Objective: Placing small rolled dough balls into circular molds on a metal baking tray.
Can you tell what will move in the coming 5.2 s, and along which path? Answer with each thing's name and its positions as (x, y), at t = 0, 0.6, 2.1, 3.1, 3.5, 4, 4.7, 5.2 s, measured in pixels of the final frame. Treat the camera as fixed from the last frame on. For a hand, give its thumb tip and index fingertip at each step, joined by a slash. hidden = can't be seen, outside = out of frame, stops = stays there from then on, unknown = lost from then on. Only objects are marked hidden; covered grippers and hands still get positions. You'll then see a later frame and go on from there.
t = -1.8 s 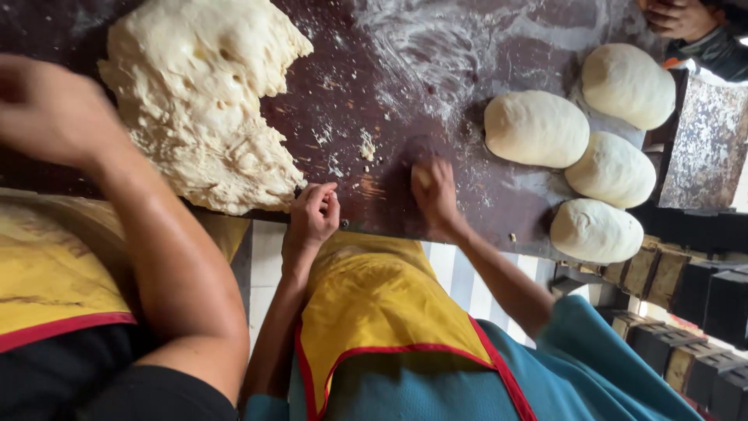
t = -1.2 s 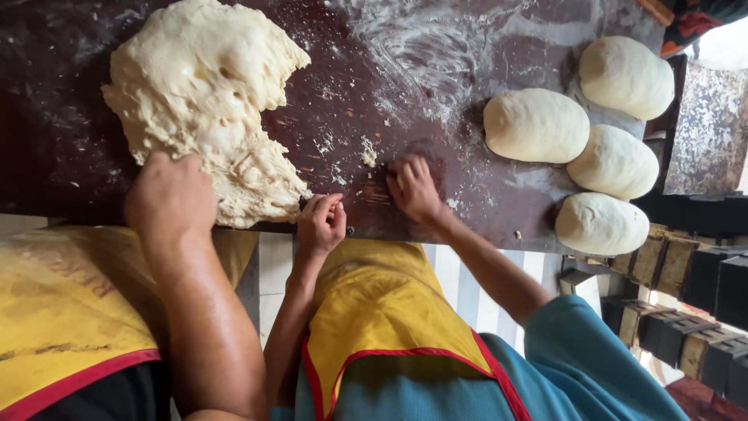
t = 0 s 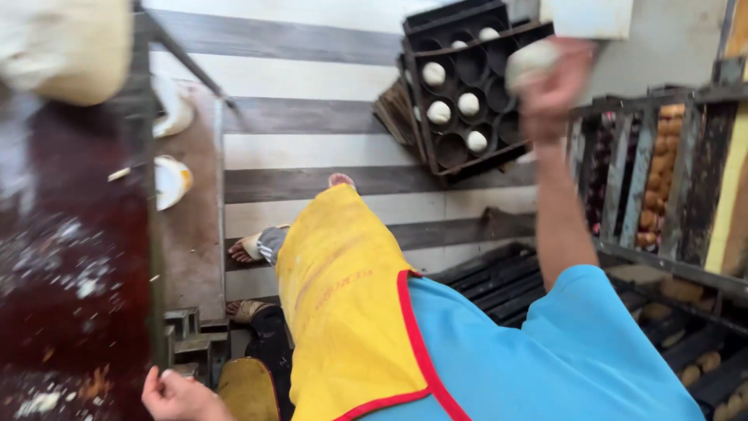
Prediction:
small dough ball: (532, 67) (449, 154) hidden hidden hidden hidden hidden hidden
small dough ball: hidden hidden hidden (62, 372) (63, 357) (50, 347) (32, 333) hidden
left hand: (163, 379)/(153, 376) (267, 319)/(259, 315) outside outside outside outside outside outside
right hand: (532, 80)/(548, 52) (468, 169)/(473, 156) outside (80, 367)/(43, 380) (71, 360)/(45, 364) (69, 364)/(45, 370) (33, 344)/(7, 351) (37, 360)/(2, 367)

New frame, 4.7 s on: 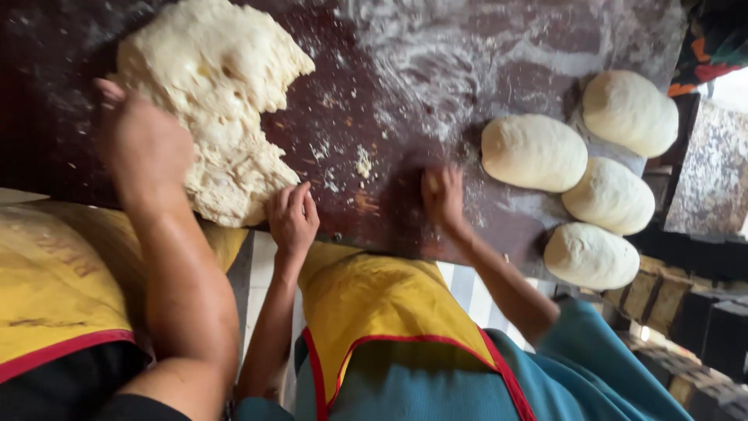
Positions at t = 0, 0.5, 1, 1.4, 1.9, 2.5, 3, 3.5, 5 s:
small dough ball: (434, 184) hidden hidden hidden hidden (421, 183) hidden hidden (421, 201)
small dough scrap: hidden hidden hidden (344, 186) (343, 193) (397, 193) hidden hidden hidden
left hand: (307, 189)/(306, 180) (308, 177)/(308, 169) (284, 90)/(283, 75) (338, 178)/(340, 176) (336, 189)/(343, 188) (399, 198)/(391, 193) (368, 208)/(359, 188) (315, 209)/(314, 203) (319, 211)/(321, 204)
right hand: (419, 175)/(423, 161) (412, 178)/(420, 162) (395, 179)/(397, 163) (389, 198)/(392, 182) (387, 188)/(388, 176) (424, 183)/(419, 169) (401, 202)/(406, 181) (381, 197)/(385, 183) (428, 211)/(435, 192)

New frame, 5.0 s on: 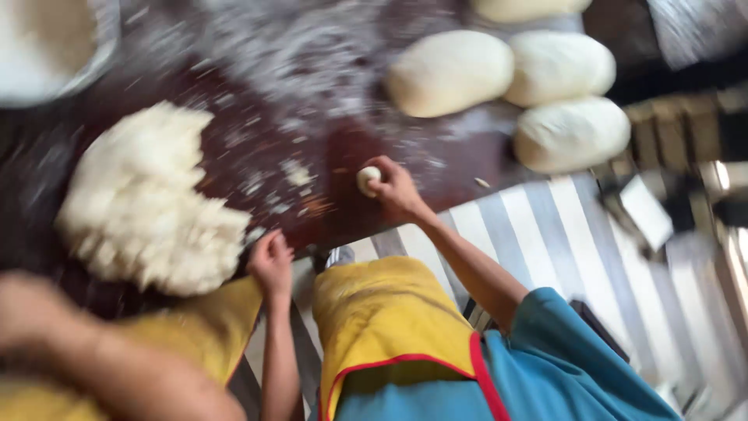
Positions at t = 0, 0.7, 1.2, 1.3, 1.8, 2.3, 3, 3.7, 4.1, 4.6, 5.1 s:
small dough ball: (369, 180) outside (598, 369) (598, 369) (598, 369) hidden hidden hidden hidden hidden hidden
small dough ball: hidden hidden hidden hidden hidden hidden hidden (348, 194) (340, 195) (334, 180) (328, 165)
left hand: (281, 237)/(282, 231) (382, 304)/(377, 294) (348, 302)/(341, 293) (331, 313)/(324, 304) (346, 338)/(337, 332) (340, 305)/(334, 299) (194, 252)/(164, 228) (198, 235)/(177, 208) (200, 234)/(178, 207) (214, 241)/(193, 227) (214, 245)/(209, 240)
right hand: (374, 185)/(371, 166) outside (593, 398)/(603, 395) (589, 387)/(591, 380) (588, 357)/(588, 356) (423, 264)/(417, 268) (201, 234)/(184, 231) (361, 200)/(350, 181) (342, 205)/(332, 187) (326, 190)/(321, 176) (322, 174)/(320, 158)

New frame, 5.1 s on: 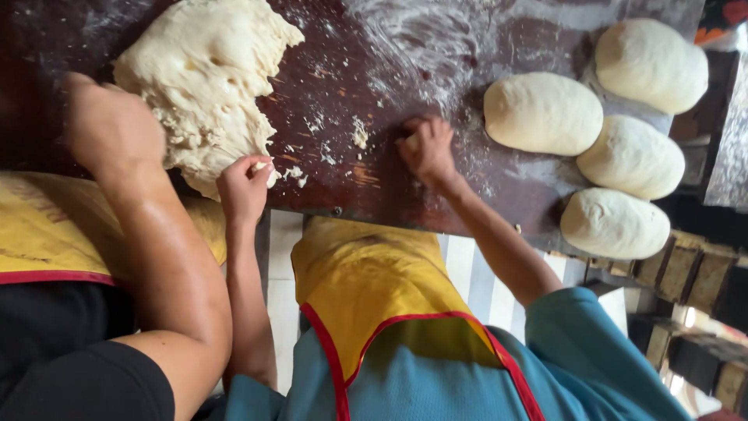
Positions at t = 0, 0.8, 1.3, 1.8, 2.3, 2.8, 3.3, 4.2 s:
small dough ball: (411, 144) hidden hidden (407, 158) (408, 173) (424, 157) (416, 180) hidden
small dough scrap: (264, 171) (340, 186) (357, 202) (345, 188) (397, 174) hidden hidden hidden
left hand: (270, 166)/(267, 159) (347, 197)/(339, 174) (358, 203)/(356, 194) (345, 190)/(343, 183) (396, 182)/(394, 171) (329, 176)/(328, 175) (301, 173)/(297, 174) (298, 174)/(296, 170)
right hand: (402, 149)/(407, 134) (387, 159)/(391, 145) (395, 153)/(396, 142) (396, 162)/(405, 133) (414, 167)/(405, 153) (413, 165)/(418, 150) (406, 170)/(402, 157) (389, 169)/(390, 156)

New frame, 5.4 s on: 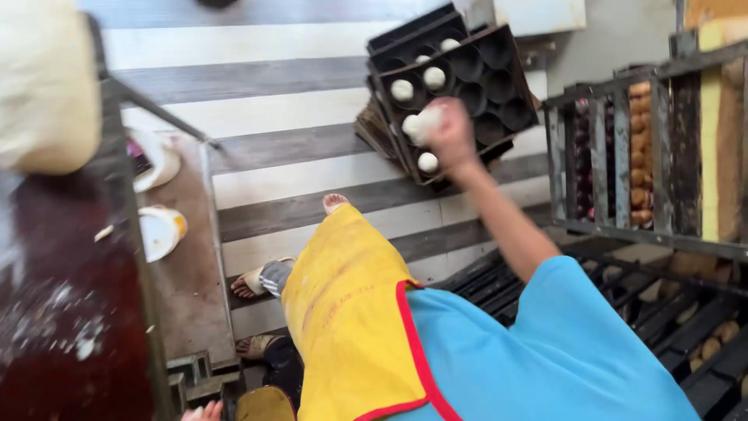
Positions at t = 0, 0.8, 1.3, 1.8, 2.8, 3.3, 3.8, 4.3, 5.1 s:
small dough ball: (428, 123) (466, 100) stops
left hand: (191, 406)/(190, 407) (261, 377)/(257, 377) (235, 399)/(232, 398) outside outside outside outside outside outside
right hand: (422, 128)/(432, 108) (416, 159)/(413, 165) (214, 290)/(215, 301) outside outside outside outside outside outside

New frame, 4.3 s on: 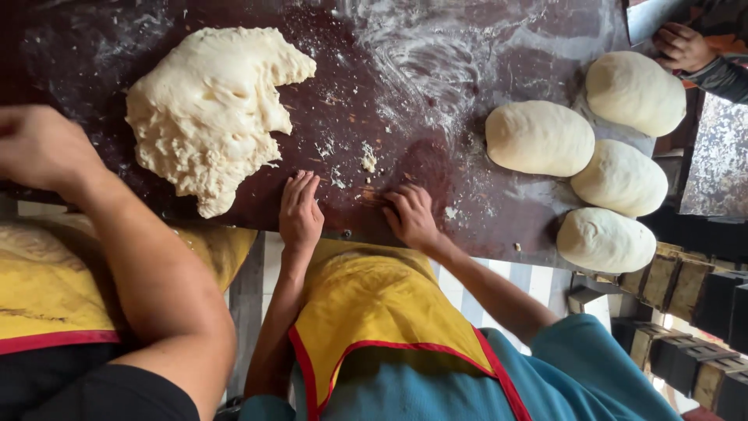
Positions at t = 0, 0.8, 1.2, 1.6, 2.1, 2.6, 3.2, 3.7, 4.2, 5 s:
small dough ball: hidden hidden hidden (411, 201) (415, 194) (411, 180) (397, 214) (417, 199) (500, 404) outside
small dough scrap: hidden (279, 146) (354, 224) (345, 211) hidden hidden hidden hidden hidden hidden
left hand: (310, 191)/(315, 176) (276, 148)/(277, 140) (348, 223)/(352, 218) (348, 211)/(348, 207) (403, 213)/(397, 190) (316, 187)/(314, 176) (313, 187)/(314, 178) (323, 186)/(326, 179) (381, 238)/(382, 230) (394, 282)/(389, 271)
right hand: (387, 210)/(389, 194) (393, 212)/(396, 198) (389, 214)/(392, 204) (403, 211)/(409, 187) (407, 193)/(410, 180) (400, 188)/(398, 176) (387, 213)/(392, 199) (410, 205)/(422, 182) (503, 406)/(509, 403) outside

